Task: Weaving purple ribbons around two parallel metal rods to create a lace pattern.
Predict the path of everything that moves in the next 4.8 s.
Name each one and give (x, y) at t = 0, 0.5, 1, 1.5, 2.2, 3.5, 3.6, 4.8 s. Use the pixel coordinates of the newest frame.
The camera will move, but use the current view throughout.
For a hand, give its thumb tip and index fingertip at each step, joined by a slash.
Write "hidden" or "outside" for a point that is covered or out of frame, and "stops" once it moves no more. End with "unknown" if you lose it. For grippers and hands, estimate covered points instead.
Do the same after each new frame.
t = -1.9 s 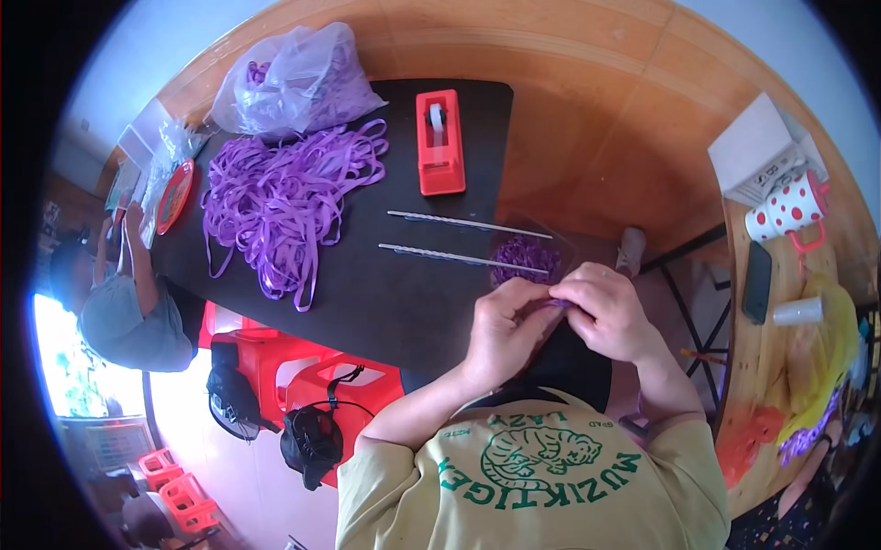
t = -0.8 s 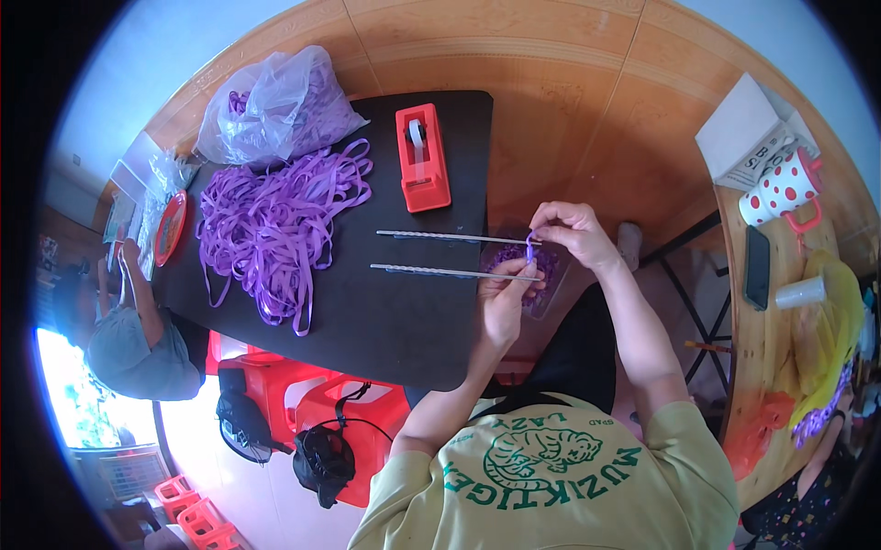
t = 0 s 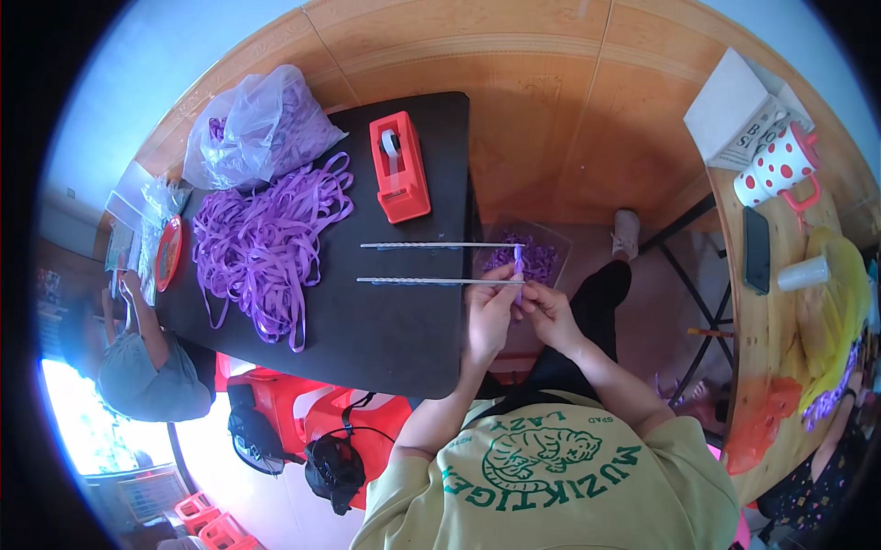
left hand: (518, 278)/(518, 261) (512, 281)/(519, 280) (516, 303)/(525, 300) (512, 338)/(511, 304) (519, 302)/(526, 302) (510, 313)/(520, 317) (508, 311)/(518, 315) (515, 292)/(518, 282)
right hand: (522, 303)/(512, 296) (530, 308)/(515, 291) (516, 290)/(507, 287) (517, 301)/(508, 301) (515, 333)/(507, 332) (520, 305)/(515, 289) (519, 302)/(515, 288) (513, 217)/(510, 227)

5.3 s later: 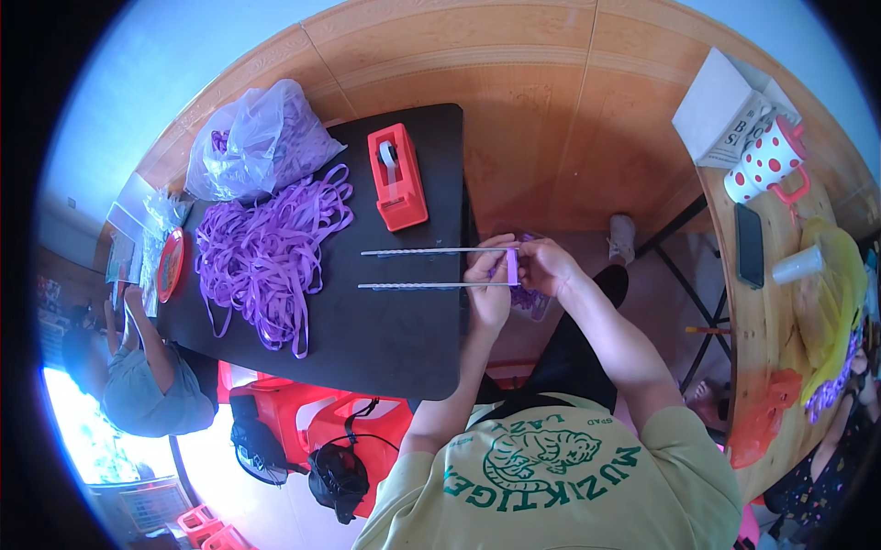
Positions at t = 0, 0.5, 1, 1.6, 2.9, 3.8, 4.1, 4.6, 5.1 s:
left hand: (507, 258)/(513, 243) (504, 262)/(509, 252) (505, 262)/(510, 253) (505, 267)/(510, 256) (513, 303)/(523, 301) (506, 299)/(511, 290) (511, 298)/(519, 296) (510, 299)/(520, 300) (512, 304)/(524, 311)
right hand: (514, 248)/(511, 253) (542, 285)/(543, 267) (526, 296)/(525, 292) (522, 359)/(512, 347) (545, 302)/(545, 293) (513, 308)/(507, 314) (515, 332)/(508, 333) (537, 315)/(538, 314) (525, 304)/(516, 285)

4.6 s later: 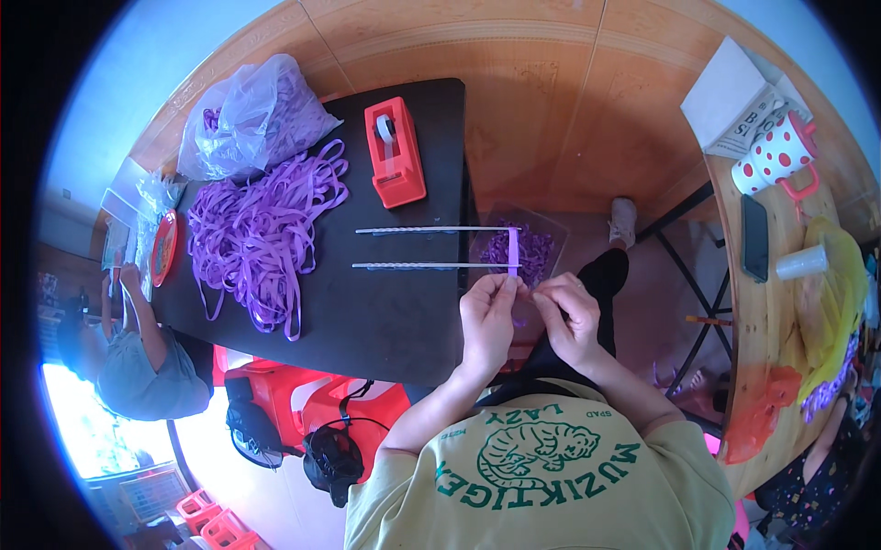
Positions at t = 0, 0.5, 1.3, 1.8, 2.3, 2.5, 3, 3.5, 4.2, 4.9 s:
purple ribbon strip: (513, 253) (514, 254) (516, 233) (513, 234) (514, 228) (513, 227) (513, 228) (513, 231) (512, 239) (509, 248)
left hand: (510, 281)/(521, 282) (513, 287)/(525, 294) (511, 302)/(525, 288) (499, 222)/(497, 205) (511, 217)/(510, 217) (508, 215)/(508, 215) (516, 206)/(515, 206) (513, 197)/(503, 183) (509, 195)/(510, 182) (524, 324)/(527, 307)
right hand: (538, 299)/(540, 297) (526, 287)/(517, 267) (503, 219)/(507, 224) (502, 211)/(507, 211) (507, 190)/(506, 188) (507, 183)/(503, 174) (509, 172)/(504, 160) (520, 163)/(515, 151) (525, 222)/(512, 213) (512, 258)/(511, 259)

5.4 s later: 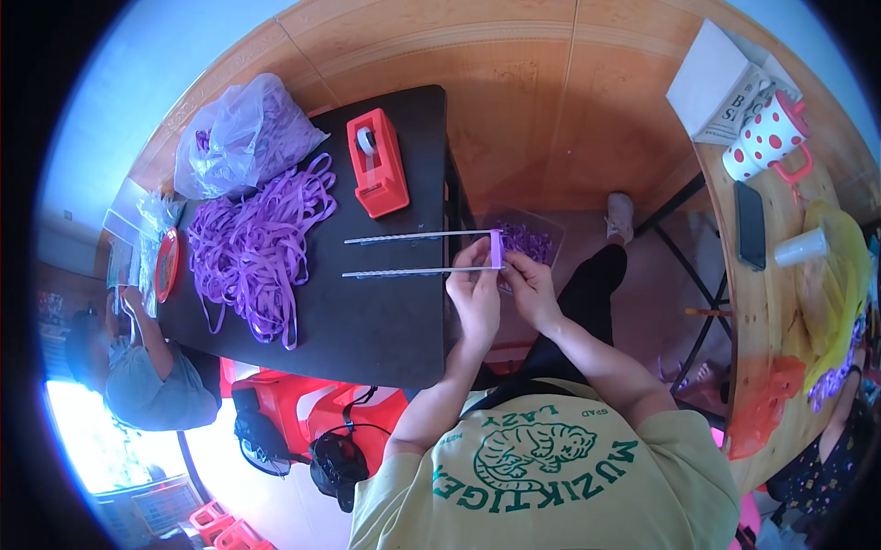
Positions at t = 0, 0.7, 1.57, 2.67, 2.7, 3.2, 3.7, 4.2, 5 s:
left hand: (495, 256)/(490, 240) (490, 250)/(495, 244) (490, 251)/(495, 242) (494, 253)/(498, 245) (494, 253)/(497, 245) (491, 253)/(497, 246) (494, 261)/(499, 247) (492, 277)/(498, 269) (491, 280)/(500, 272)
right hand: (504, 264)/(495, 262) (510, 265)/(510, 254) (519, 252)/(517, 243) (517, 252)/(517, 248) (517, 253)/(516, 248) (515, 271)/(515, 251) (521, 285)/(516, 263) (515, 312)/(507, 308) (514, 330)/(508, 331)

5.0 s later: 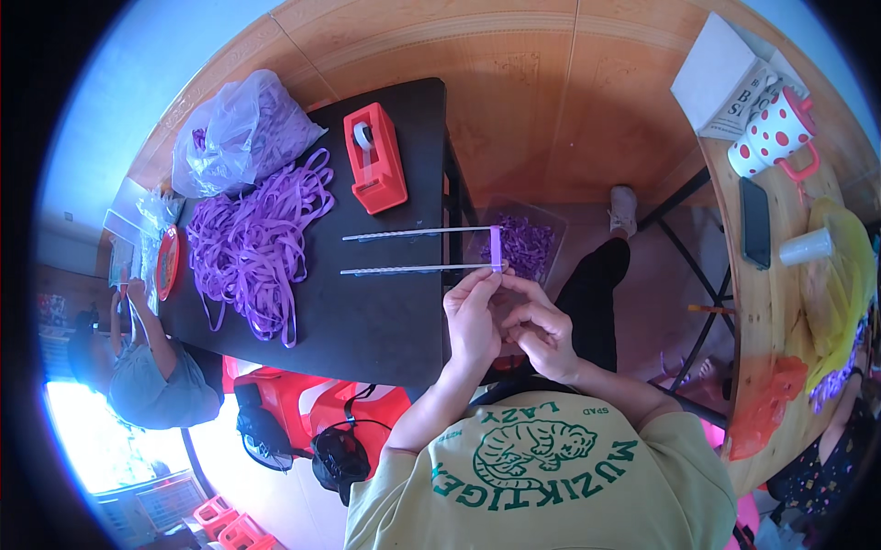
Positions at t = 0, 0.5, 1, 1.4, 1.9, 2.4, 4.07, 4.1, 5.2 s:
left hand: (492, 277)/(501, 269) (487, 278)/(495, 272) (492, 273)/(499, 271) (483, 273)/(499, 271) (467, 262)/(493, 270) (473, 258)/(504, 270) (468, 248)/(493, 265) (468, 248)/(494, 264) (485, 245)/(492, 249)
right hand: (515, 327)/(509, 329) (515, 333)/(508, 335) (512, 329)/(503, 328) (533, 319)/(523, 314) (530, 226)/(521, 219) (368, 163)/(375, 171) (512, 240)/(520, 247) (511, 240)/(519, 247) (512, 249)/(507, 249)

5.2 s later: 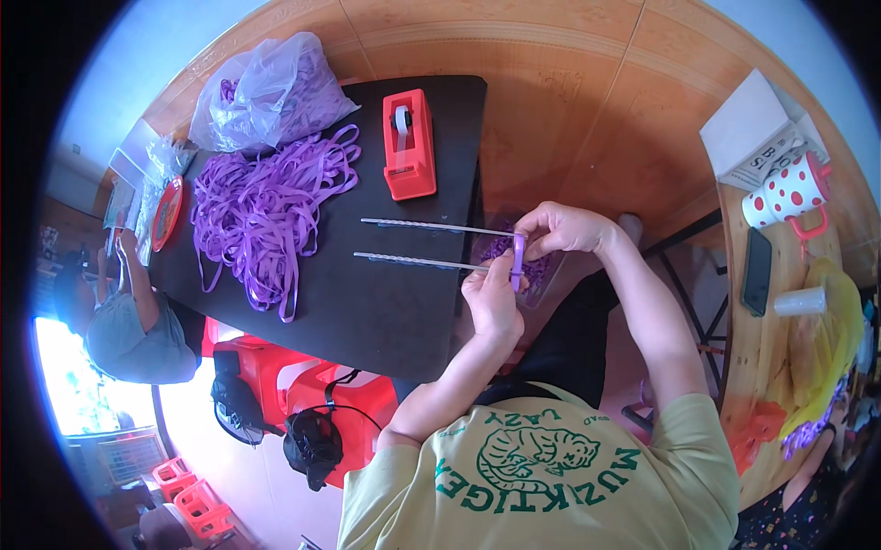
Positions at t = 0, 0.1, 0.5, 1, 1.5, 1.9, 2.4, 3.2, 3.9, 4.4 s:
left hand: (504, 251)/(510, 256) (504, 255)/(511, 254) (510, 268)/(515, 272) (514, 266)/(518, 260) (519, 266)/(521, 258) (522, 265)/(523, 256) (518, 264)/(520, 258) (508, 268)/(512, 268) (515, 264)/(521, 267) (535, 316)/(545, 309)
right hand: (529, 259)/(525, 258) (522, 261)/(519, 257) (512, 253)/(508, 255) (485, 245)/(479, 244) (509, 243)/(497, 248) (513, 247)/(519, 246) (513, 246)/(524, 246) (534, 245)/(529, 256) (520, 240)/(502, 236) (527, 247)/(533, 217)

